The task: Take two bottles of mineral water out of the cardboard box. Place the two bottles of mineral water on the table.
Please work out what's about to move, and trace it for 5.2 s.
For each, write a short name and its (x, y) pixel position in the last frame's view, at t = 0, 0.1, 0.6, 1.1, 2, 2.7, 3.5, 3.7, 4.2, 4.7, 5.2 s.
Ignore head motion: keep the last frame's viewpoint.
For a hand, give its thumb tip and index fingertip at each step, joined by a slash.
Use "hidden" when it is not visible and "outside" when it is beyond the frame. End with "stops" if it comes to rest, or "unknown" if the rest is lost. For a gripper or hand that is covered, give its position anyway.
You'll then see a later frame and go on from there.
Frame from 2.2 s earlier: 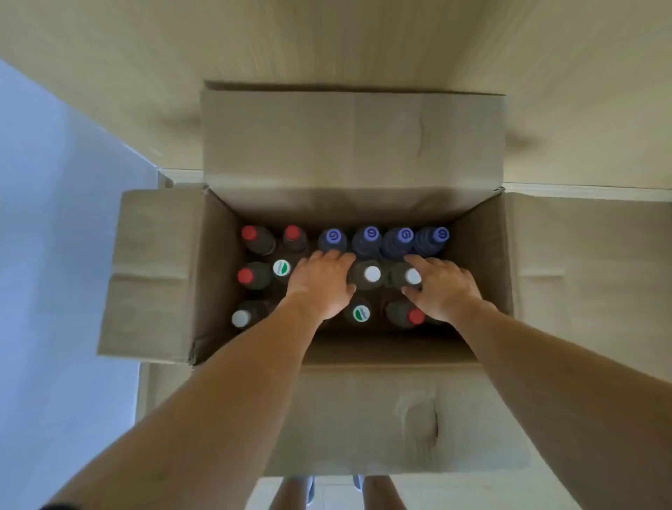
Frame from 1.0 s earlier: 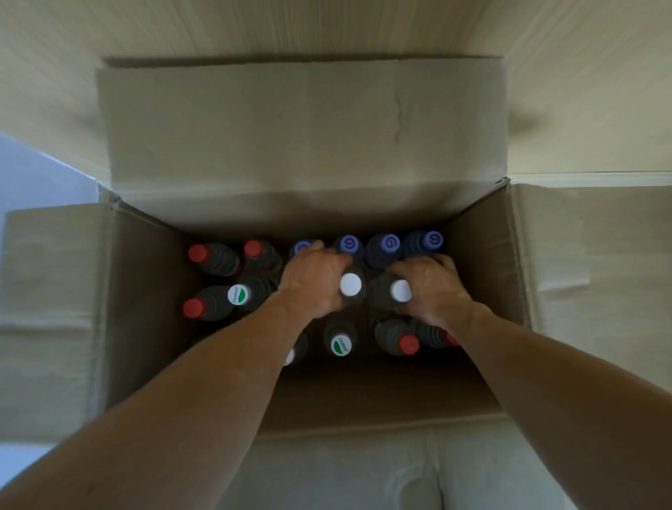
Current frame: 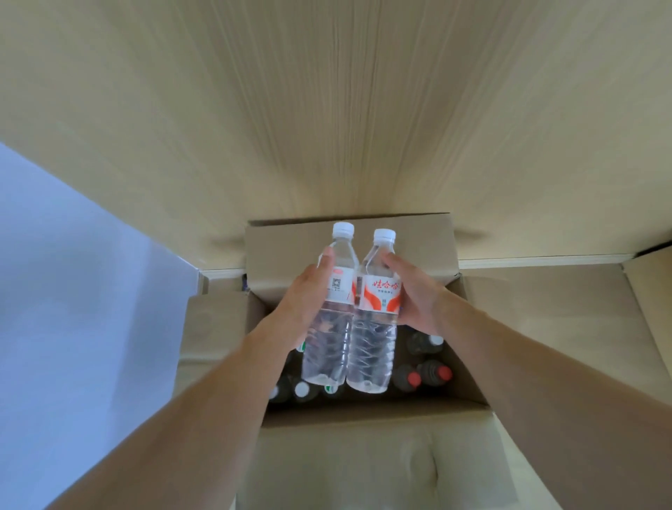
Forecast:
clear water bottle with white cap and red-white label: (332, 308) (333, 312) (332, 331) (385, 311) outside hidden hidden hidden hidden hidden hidden
clear water bottle with white cap and red-white label: (376, 314) (378, 316) (395, 331) (464, 319) hidden hidden hidden hidden hidden hidden hidden
left hand: (329, 248)/(343, 277) (332, 252)/(344, 276) (358, 323)/(333, 286) (439, 258)/(426, 260) unknown
right hand: (376, 253)/(365, 269) (375, 249)/(364, 267) (379, 271)/(369, 274) (447, 211)/(418, 236) unknown

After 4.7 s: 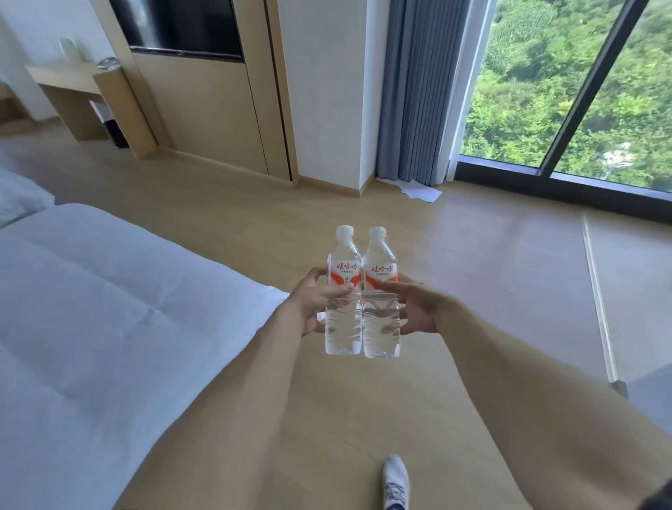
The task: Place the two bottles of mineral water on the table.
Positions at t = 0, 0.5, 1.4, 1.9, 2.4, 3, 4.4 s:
clear water bottle with white cap and red-white label: (343, 295) (363, 217) (308, 147) (288, 133) (264, 131) (197, 124) (110, 106)
clear water bottle with white cap and red-white label: (380, 298) (391, 216) (326, 142) (302, 130) (277, 128) (211, 121) (123, 105)
left hand: (356, 288)/(340, 273) (372, 210)/(357, 204) (314, 142)/(303, 140) (294, 129)/(282, 128) (269, 125)/(259, 129) (200, 119)/(193, 123) (112, 102)/(105, 104)
right hand: (373, 287)/(371, 283) (386, 214)/(382, 210) (321, 135)/(323, 137) (299, 126)/(297, 127) (274, 124)/(270, 126) (207, 119)/(205, 119) (119, 102)/(118, 105)

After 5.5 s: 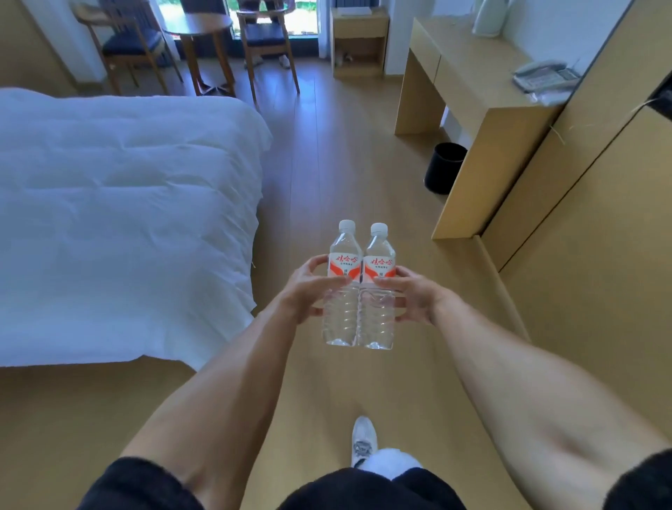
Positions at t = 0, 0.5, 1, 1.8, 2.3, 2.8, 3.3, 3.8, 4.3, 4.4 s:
clear water bottle with white cap and red-white label: (342, 287) (339, 198) (324, 131) (347, 76) (369, 58) (388, 33) (426, 19) (468, 15) (490, 13) (493, 14)
clear water bottle with white cap and red-white label: (378, 290) (366, 198) (344, 132) (363, 79) (384, 59) (400, 37) (436, 21) (477, 16) (498, 20) (501, 20)
left hand: (355, 280)/(338, 259) (347, 189)/(334, 183) (330, 125)/(324, 120) (351, 72)/(346, 68) (372, 52)/(370, 52) (391, 27)/(392, 29) (429, 14)/(432, 13) (467, 15)/(474, 10) (485, 16)/(496, 10) (487, 18)/(498, 10)
right hand: (370, 287)/(373, 275) (360, 192)/(362, 190) (339, 125)/(345, 128) (360, 73)/(363, 76) (380, 53)/(384, 57) (398, 30)/(404, 35) (434, 13)/(441, 20) (471, 14)/(483, 14) (489, 21)/(504, 21) (492, 22)/(507, 20)

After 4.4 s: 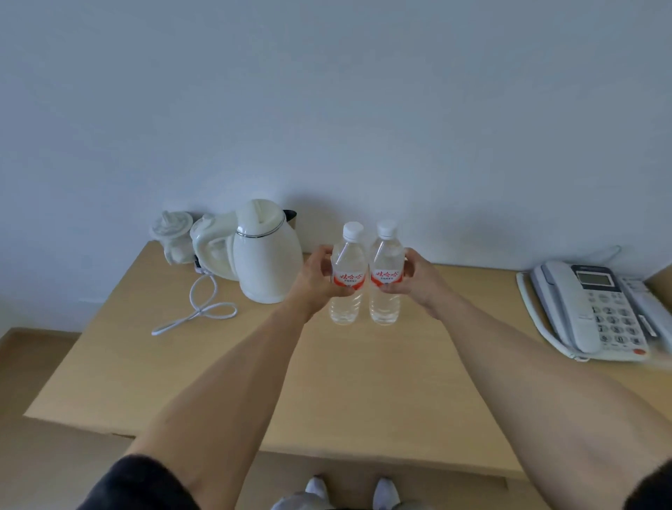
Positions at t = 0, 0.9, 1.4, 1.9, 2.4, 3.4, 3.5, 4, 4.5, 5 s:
clear water bottle with white cap and red-white label: (349, 277) (350, 261) (349, 250) (348, 230) (348, 228) (346, 226) (345, 226) (343, 228) (347, 238) (347, 238)
clear water bottle with white cap and red-white label: (385, 276) (382, 264) (383, 264) (382, 264) (382, 263) (373, 236) (373, 236) (374, 235) (371, 241) (371, 241)
left hand: (353, 295)/(340, 259) (360, 271)/(346, 231) (350, 250)/(341, 220) (349, 227)/(339, 196) (351, 226)/(339, 194) (333, 224)/(334, 203) (333, 224)/(334, 204) (332, 210)/(333, 184) (401, 180)/(394, 162) (508, 237)/(501, 219)
right hand: (381, 295)/(389, 265) (382, 266)/(391, 231) (384, 267)/(391, 233) (384, 265)/(392, 231) (384, 264)/(392, 231) (375, 232)/(384, 209) (376, 233)/(386, 209) (384, 234)/(394, 203) (440, 213)/(453, 203) (576, 279)/(592, 269)

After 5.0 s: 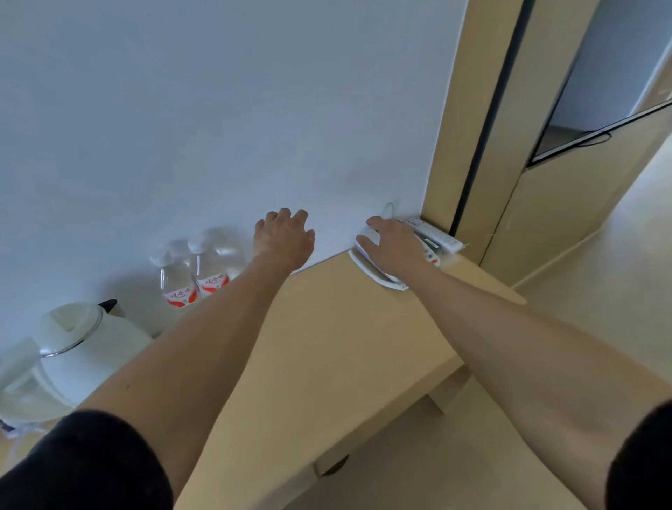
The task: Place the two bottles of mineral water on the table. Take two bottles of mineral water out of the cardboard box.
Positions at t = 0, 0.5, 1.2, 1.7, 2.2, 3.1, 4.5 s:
left hand: (307, 228)/(300, 218) (531, 275)/(514, 263) outside outside outside outside outside
right hand: (360, 235)/(369, 224) (589, 294)/(596, 279) outside outside outside outside outside

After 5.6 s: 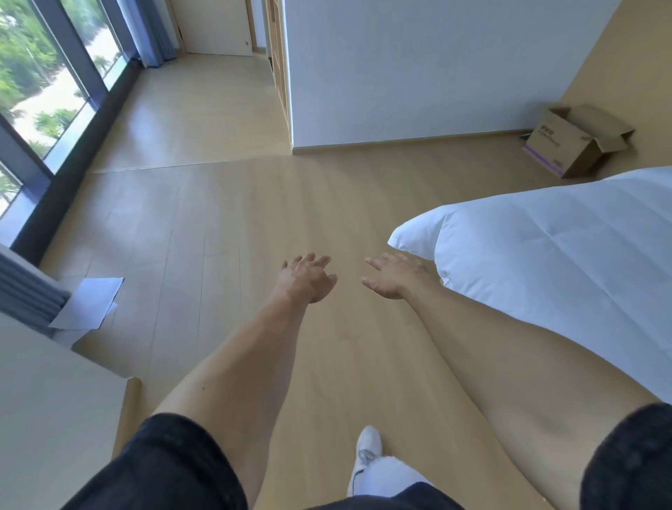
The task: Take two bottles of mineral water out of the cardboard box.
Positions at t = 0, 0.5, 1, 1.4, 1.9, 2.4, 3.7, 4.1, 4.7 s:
left hand: (333, 273)/(326, 256) (321, 180)/(315, 173) (342, 141)/(338, 136) (351, 107)/(352, 105) (374, 97)/(377, 96) (414, 80)/(416, 80) (474, 62)/(478, 62) (497, 59)/(501, 60) (536, 57)/(539, 59)
right hand: (364, 277)/(369, 256) (342, 186)/(346, 177) (360, 146)/(366, 140) (367, 114)/(376, 110) (387, 101)/(396, 101) (422, 86)/(430, 88) (477, 68)/(487, 70) (500, 65)/(507, 68) (539, 62)/(548, 65)

